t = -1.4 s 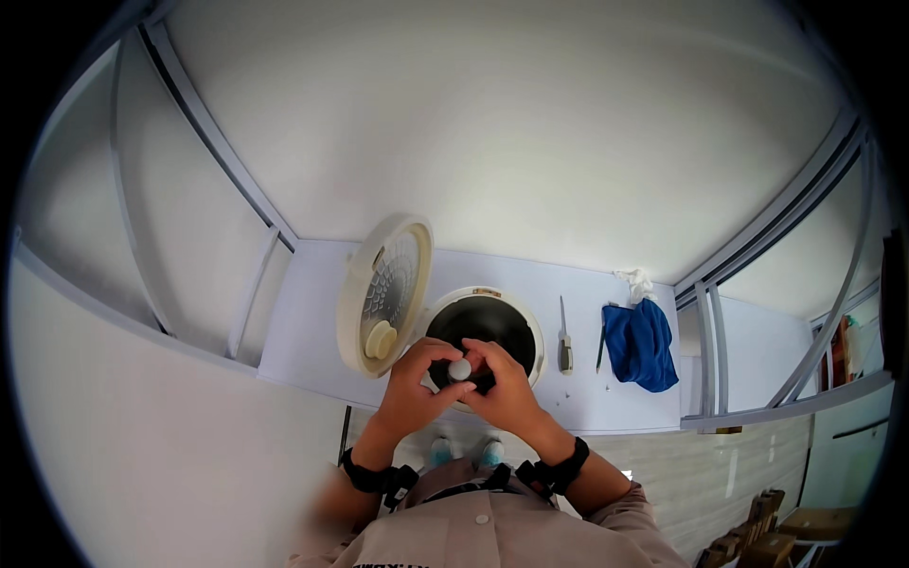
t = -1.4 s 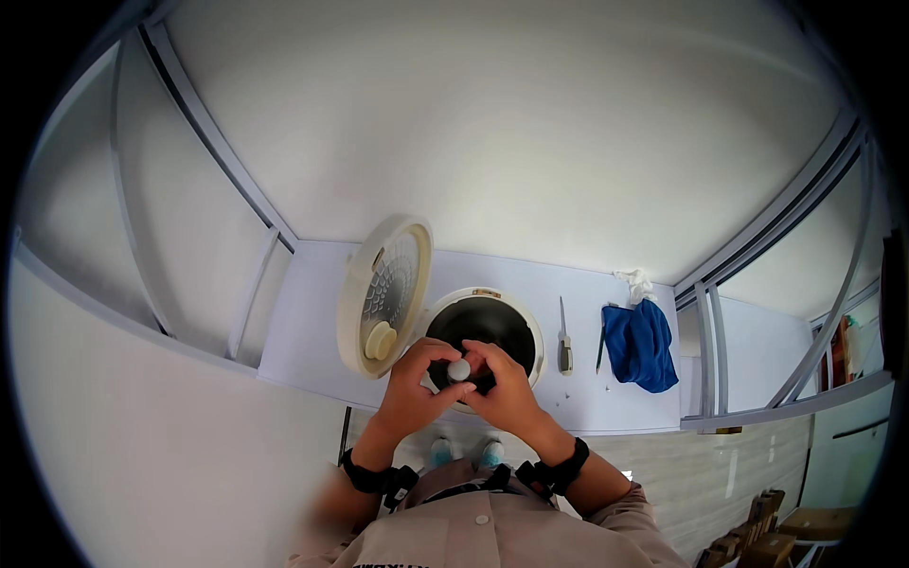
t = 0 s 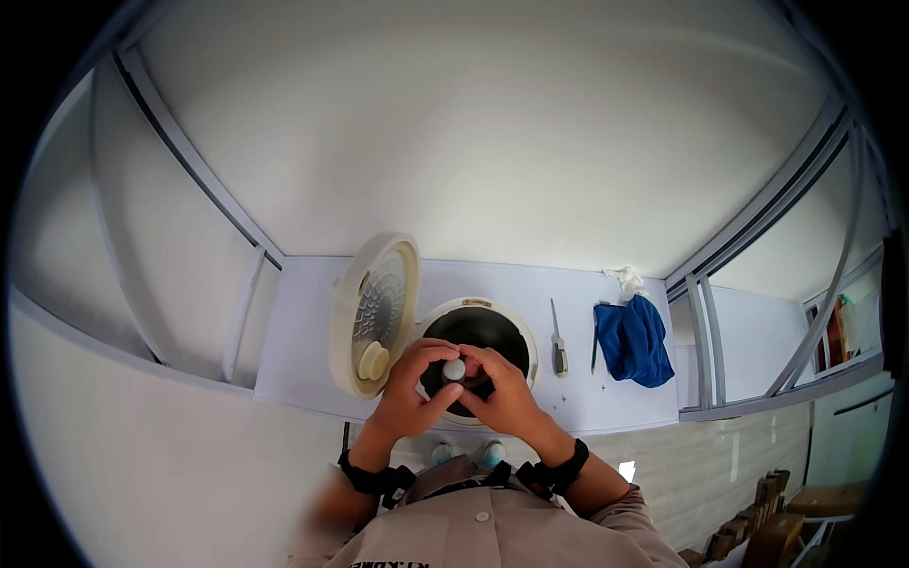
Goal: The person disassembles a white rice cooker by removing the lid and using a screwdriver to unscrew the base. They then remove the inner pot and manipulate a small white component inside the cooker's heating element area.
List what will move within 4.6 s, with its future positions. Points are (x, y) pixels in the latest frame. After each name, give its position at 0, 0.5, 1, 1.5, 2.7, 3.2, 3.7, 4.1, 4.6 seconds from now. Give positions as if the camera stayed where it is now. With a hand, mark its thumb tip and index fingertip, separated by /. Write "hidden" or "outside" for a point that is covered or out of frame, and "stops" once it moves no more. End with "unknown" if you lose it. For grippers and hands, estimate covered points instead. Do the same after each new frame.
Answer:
grey-handled screwdriver with black shaft: (454, 371) (459, 377) (472, 373) (472, 373) (474, 373) (478, 373) (505, 374) (565, 372) (574, 363)
left hand: (462, 387)/(456, 356) (468, 394)/(459, 360) (459, 385)/(471, 354) (466, 386)/(474, 357) (470, 386)/(479, 355) (454, 372)/(475, 346) (454, 362)/(473, 346) (465, 374)/(483, 350) (476, 363)/(480, 348)
right hand: (459, 391)/(460, 344) (455, 397)/(457, 355) (468, 393)/(470, 353) (463, 390)/(475, 357) (461, 389)/(479, 348) (463, 387)/(488, 347) (490, 385)/(530, 348) (568, 373)/(607, 353) (583, 362)/(615, 344)

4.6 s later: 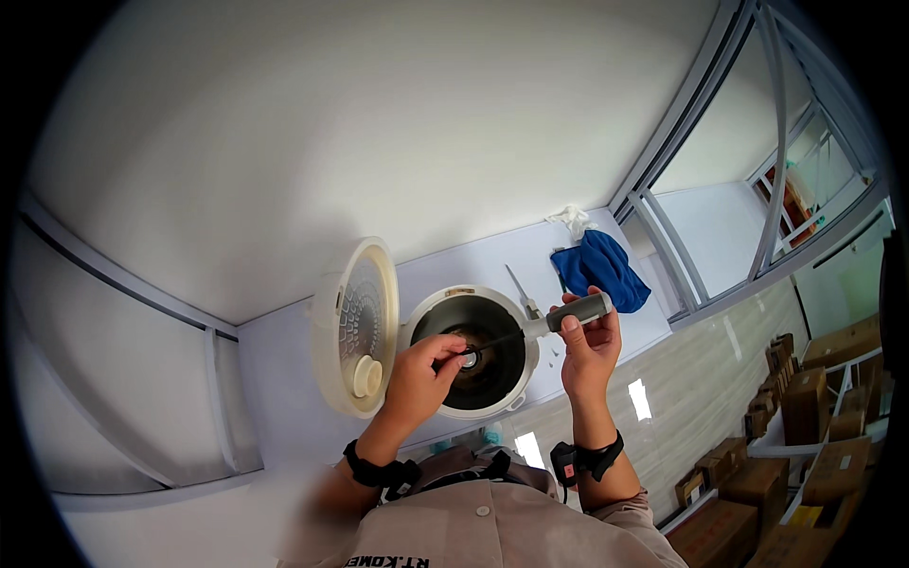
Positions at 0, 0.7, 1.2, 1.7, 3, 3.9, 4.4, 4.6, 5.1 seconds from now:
grey-handled screwdriver with black shaft: (557, 321) (577, 319) (533, 323) (497, 320) (586, 314) (548, 321) (499, 344) (493, 348) (458, 394)
white rice cooker with hinged lid: (463, 348) (463, 348) (463, 348) (463, 348) (463, 348) (429, 343) (413, 346) (406, 346) (385, 349)
left hand: (462, 359)/(460, 343) (486, 365)/(485, 356) (486, 367)/(489, 359) (512, 399)/(515, 392) (517, 348)/(514, 341) (487, 405)/(480, 375) (467, 424)/(445, 374) (463, 426)/(436, 376) (454, 434)/(421, 375)
right hand: (565, 318)/(587, 287) (590, 316)/(612, 288) (548, 321)/(556, 313) (502, 324)/(520, 309) (599, 320)/(615, 304) (549, 341)/(577, 292) (490, 364)/(502, 320) (484, 369)/(493, 327) (457, 416)/(452, 381)

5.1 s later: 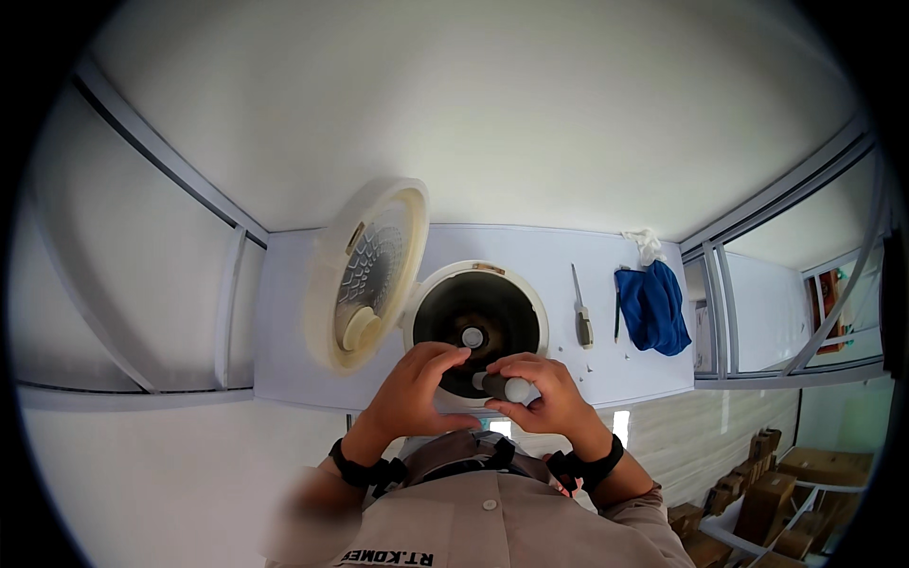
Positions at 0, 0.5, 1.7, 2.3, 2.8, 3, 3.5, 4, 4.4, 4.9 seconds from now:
grey-handled screwdriver with black shaft: (500, 386) (489, 403) (482, 402) (477, 400) (487, 386) (479, 389) (486, 392) (481, 398) (484, 398) (474, 385)
left hand: (477, 424)/(468, 353) (467, 418)/(459, 345) (464, 415)/(460, 348) stops
right hand: (488, 407)/(501, 371) (477, 422)/(491, 398) (471, 418)/(492, 403) (480, 414)/(474, 390) (480, 397)/(494, 381) (472, 399)/(482, 385) (480, 402)/(495, 389) (474, 413)/(488, 405) (477, 408)/(490, 403) (471, 399)/(480, 392)

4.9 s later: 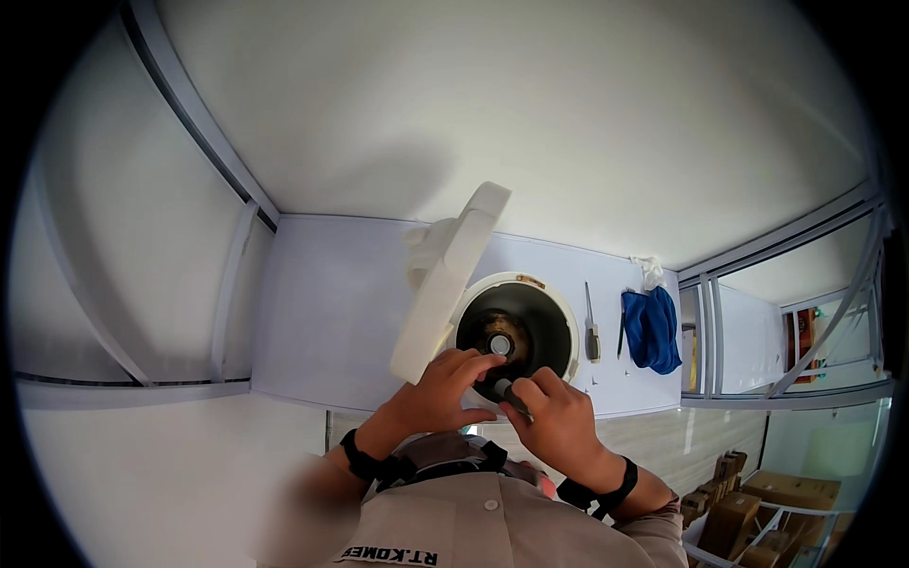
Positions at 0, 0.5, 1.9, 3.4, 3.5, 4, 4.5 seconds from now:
grey-handled screwdriver with black shaft: (511, 393) (509, 399) (606, 385) (578, 379) (579, 380) (587, 381) (618, 383)
white rice cooker with hinged lid: (507, 338) (506, 337) (482, 341) (481, 340) (478, 340) (478, 333) (480, 332)
left hand: (495, 416)/(503, 359) (495, 415)/(502, 360) (478, 380)/(498, 326) (473, 381)/(492, 318) (474, 380)/(491, 318) (474, 375)/(496, 308) (474, 371)/(498, 309)
right hand: (506, 406)/(520, 400) (506, 409)/(519, 414) (627, 356)/(618, 341) (572, 376)/(572, 350) (574, 375)/(573, 351) (585, 377)/(589, 350) (607, 407)/(639, 367)

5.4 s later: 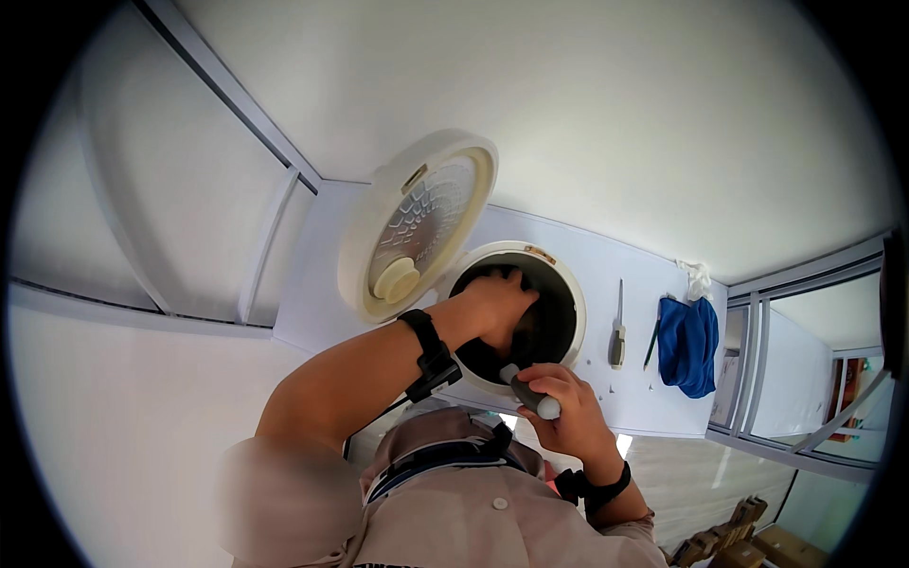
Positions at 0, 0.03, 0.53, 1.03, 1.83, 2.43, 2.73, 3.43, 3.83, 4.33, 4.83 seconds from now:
grey-handled screwdriver with black shaft: (528, 392) (527, 392) (523, 389) (522, 387) (519, 367) (529, 358) (527, 354) (523, 350) (516, 348) stops
left hand: (495, 354)/(530, 297) (495, 354)/(530, 297) (501, 351)/(529, 291) (511, 351)/(526, 291) (512, 342)/(525, 286) (514, 315)/(546, 291) (497, 355)/(541, 328) (516, 361)/(537, 334) (507, 364)/(524, 338) (518, 377)/(523, 323) (498, 391)/(483, 367)
right hand: (517, 409)/(531, 383) (517, 408)/(531, 384) (511, 405)/(525, 382) (509, 404)/(525, 381) (496, 379)/(530, 357) (497, 367)/(529, 345) (497, 357)/(525, 339) (506, 361)/(527, 331) (499, 353)/(524, 339) (511, 357)/(524, 332) (507, 356)/(538, 351)

